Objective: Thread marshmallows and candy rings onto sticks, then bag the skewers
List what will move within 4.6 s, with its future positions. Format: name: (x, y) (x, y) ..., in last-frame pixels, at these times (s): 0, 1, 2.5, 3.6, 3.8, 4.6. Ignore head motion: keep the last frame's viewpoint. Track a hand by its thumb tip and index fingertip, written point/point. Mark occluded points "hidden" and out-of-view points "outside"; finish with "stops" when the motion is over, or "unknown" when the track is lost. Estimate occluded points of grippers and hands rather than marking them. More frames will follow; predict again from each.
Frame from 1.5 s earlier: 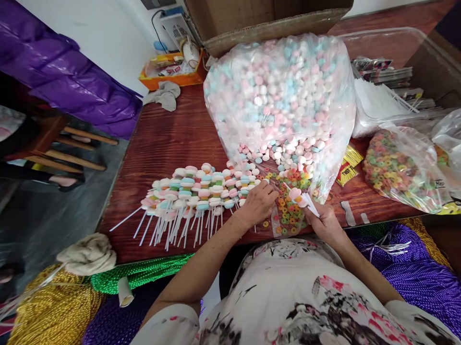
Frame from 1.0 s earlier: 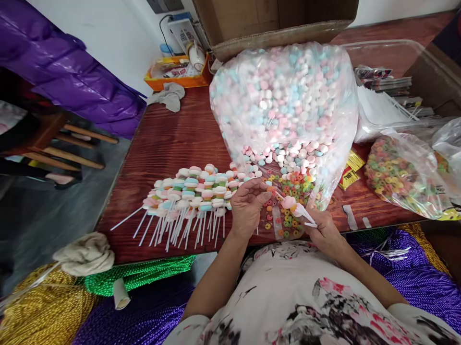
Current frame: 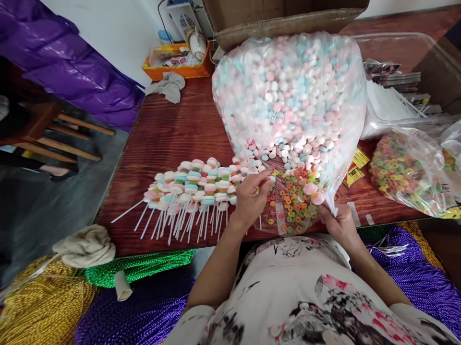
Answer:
bunch of white sticks: (331, 203) (309, 225) (339, 205) (310, 217) (310, 216) (299, 205)
marshmallow skewer with orange rings: (313, 191) (296, 203) (318, 188) (291, 198) (291, 197) (276, 194)
left hand: (271, 183)/(273, 173) (289, 201)/(289, 198) (288, 151)/(283, 157) (277, 185)/(269, 169) (278, 186)/(268, 170) (263, 189)/(271, 183)
right hand: (318, 210)/(321, 222) (316, 223)/(306, 226) (323, 205)/(325, 220) (305, 215)/(294, 219) (305, 215)/(296, 223) (284, 212)/(291, 226)

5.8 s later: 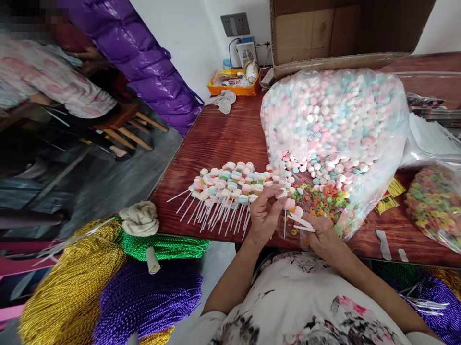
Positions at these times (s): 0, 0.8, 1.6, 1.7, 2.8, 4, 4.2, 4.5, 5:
bunch of white sticks: (303, 223) (396, 216) (378, 221) (375, 220) (407, 232) (344, 225) (343, 230) (342, 228) (338, 228)
marshmallow skewer with orange rings: (290, 204) (248, 177) hidden hidden hidden hidden hidden hidden hidden
marshmallow skewer with yellow and orange rings: hidden hidden hidden hidden (383, 208) (326, 207) (322, 209) (322, 208) (318, 211)
left hand: (284, 201)/(283, 194) (266, 175)/(268, 178) (292, 170)/(293, 174) (292, 172)/(293, 173) (300, 163)/(303, 167) (323, 198)/(320, 185) (320, 195)/(313, 184) (316, 196)/(309, 183) (309, 198)/(317, 192)
right hand: (304, 226)/(291, 227) (376, 216)/(366, 209) (369, 222)/(353, 215) (368, 221)/(353, 216) (378, 220)/(372, 212) (341, 228)/(328, 211) (341, 233)/(326, 214) (339, 232)/(325, 213) (325, 230)/(312, 222)

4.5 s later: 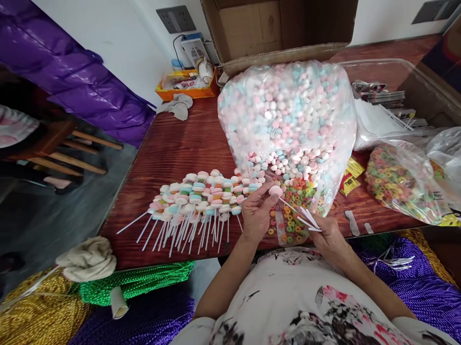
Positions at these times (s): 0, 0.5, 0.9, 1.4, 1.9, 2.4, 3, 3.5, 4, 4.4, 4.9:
bunch of white sticks: (310, 220) (307, 221) (309, 207) (314, 200) (343, 193) (334, 211) (313, 229) (315, 222) (314, 222) (315, 223) (340, 220)
marshmallow skewer with yellow and orange rings: (290, 205) (286, 209) (285, 199) (290, 197) (321, 199) (313, 201) (296, 218) (297, 213) (298, 213) (299, 214) (318, 210)
pink marshmallow: (276, 193) (277, 192) (280, 181) (282, 184) (300, 195) (316, 205) (301, 220) (300, 215) (301, 215) (301, 216) (321, 213)
left hand: (278, 196)/(271, 184) (274, 199)/(279, 191) (279, 192)/(288, 182) (283, 193)/(282, 180) (285, 214)/(291, 215) (288, 218)/(291, 220) (281, 210)/(277, 207) (281, 208)/(278, 201) (280, 211)/(279, 210) (286, 202)/(283, 188) (283, 236)/(291, 235)
right hand: (309, 224)/(293, 210) (296, 226)/(283, 220) (292, 212)/(282, 205) (297, 207)/(287, 198) (321, 200)/(320, 209) (320, 217)/(325, 229) (313, 230)/(309, 240) (310, 226)/(307, 237) (314, 229)/(302, 232) (312, 226)/(301, 233) (326, 224)/(325, 232)

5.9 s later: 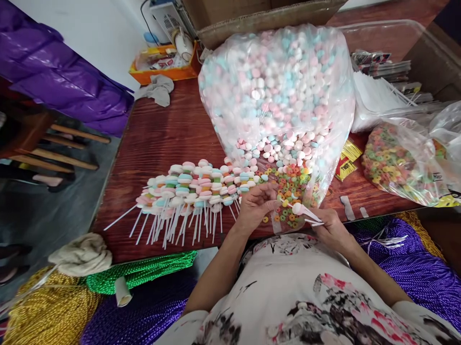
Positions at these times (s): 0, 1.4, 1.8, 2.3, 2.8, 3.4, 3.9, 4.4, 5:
bunch of white sticks: (313, 218) (357, 219) (348, 209) (350, 211) (351, 210) (306, 205) (298, 208) (297, 207) (296, 203)
marshmallow skewer with yellow and orange rings: (295, 207) (330, 198) (325, 193) (327, 194) (328, 193) (290, 194) (283, 196) (278, 198) (276, 190)
pink marshmallow: (298, 209) (332, 200) (327, 195) (329, 196) (330, 195) (294, 195) (288, 199) (284, 200) (284, 193)
pale pink marshmallow: hidden hidden hidden hidden hidden (268, 177) (260, 182) (261, 184) (265, 179)
left hand: (282, 203)/(279, 191) (294, 161)/(303, 162) (296, 144)/(301, 145) (299, 153)/(305, 155) (299, 159)/(302, 162) (269, 183)/(266, 169) (264, 188)/(257, 176) (262, 191)/(263, 182) (263, 189)/(265, 177)
right hand: (309, 217)/(298, 224) (327, 204)/(324, 216) (324, 201)/(320, 211) (325, 201)/(321, 210) (325, 200)/(320, 206) (302, 204)/(296, 213) (298, 212)/(288, 218) (292, 211)/(288, 221) (292, 204)/(285, 213)

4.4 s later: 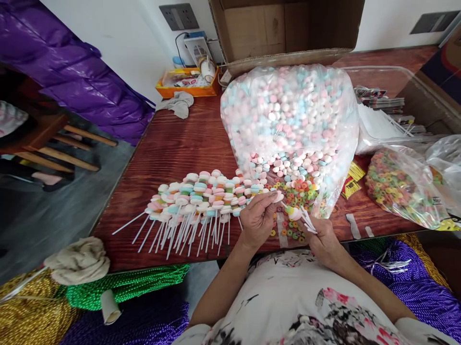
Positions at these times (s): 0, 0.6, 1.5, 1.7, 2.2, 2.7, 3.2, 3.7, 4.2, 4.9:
bunch of white sticks: (308, 221) (308, 217) (325, 199) (333, 209) (327, 224) (332, 221) (316, 235) (306, 221) (299, 216) (356, 206)
marshmallow skewer with yellow and orange rings: (291, 211) (290, 203) (306, 191) (313, 201) (310, 211) (315, 209) (294, 219) (284, 215) (281, 210) (328, 193)
pink marshmallow: (295, 214) (296, 207) (311, 197) (318, 207) (316, 217) (321, 215) (303, 225) (292, 220) (287, 214) (329, 201)
pale pink marshmallow: (277, 196) (281, 192) (303, 188) (311, 198) (308, 209) (313, 207) (292, 218) (282, 214) (280, 210) (327, 191)
left hand: (277, 203)/(281, 195) (279, 201)/(283, 190) (275, 208)/(281, 199) (271, 230)/(275, 234) (282, 228)/(284, 231) (285, 231)/(288, 233) (277, 210)/(270, 205) (271, 213)/(269, 211) (277, 212)/(267, 196) (276, 172)/(277, 174)
right hand: (303, 225)/(299, 235) (305, 217)/(297, 226) (312, 207)/(310, 216) (321, 215)/(320, 223) (322, 225)/(326, 239) (326, 224)/(329, 236) (313, 235)/(311, 245) (298, 229)/(298, 240) (293, 221)/(293, 232) (329, 205)/(329, 220)

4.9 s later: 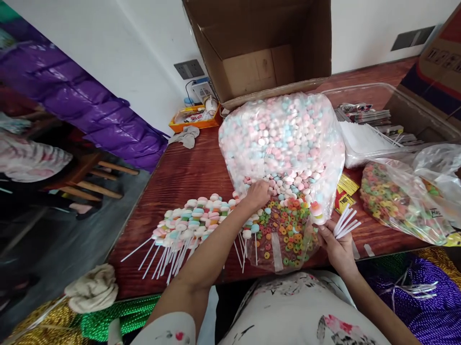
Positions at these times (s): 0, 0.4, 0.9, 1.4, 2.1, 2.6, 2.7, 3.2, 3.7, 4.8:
bunch of white sticks: (346, 224) (340, 232) (302, 231) (290, 241) (288, 236) (271, 230) (273, 231) (266, 237) (342, 216) (354, 226)
marshmallow skewer with yellow and orange rings: (317, 212) (314, 219) (286, 219) (274, 227) (264, 231) (251, 224) (249, 226) (245, 230) (195, 226) hidden
pink marshmallow: (319, 219) (317, 225) (294, 224) (282, 233) (273, 238) (260, 231) (262, 232) (249, 241) hidden hidden
pale pink marshmallow: (316, 210) (312, 217) (286, 219) (274, 226) (266, 229) (252, 225) (254, 224) (246, 230) hidden hidden
pale pink marshmallow: hidden hidden (271, 208) (253, 215) (252, 218) (242, 217) (240, 218) (239, 218) hidden hidden
left hand: (271, 192)/(271, 193) (272, 187)/(274, 189) (269, 213)/(269, 204) (255, 221)/(248, 209) (252, 230)/(258, 226) (229, 231)/(211, 212) (233, 226)/(233, 211) (233, 231)/(235, 213) (213, 216)/(207, 205) (286, 187)/(288, 191)
right hand: (319, 225)/(320, 240) (318, 232)/(318, 244) (303, 234)/(298, 242) (292, 244)/(286, 251) (273, 247)/(278, 260) (261, 240)/(267, 252) (264, 240)/(269, 252) (251, 249)/(252, 259) (328, 222)/(322, 217) (334, 222)/(328, 218)

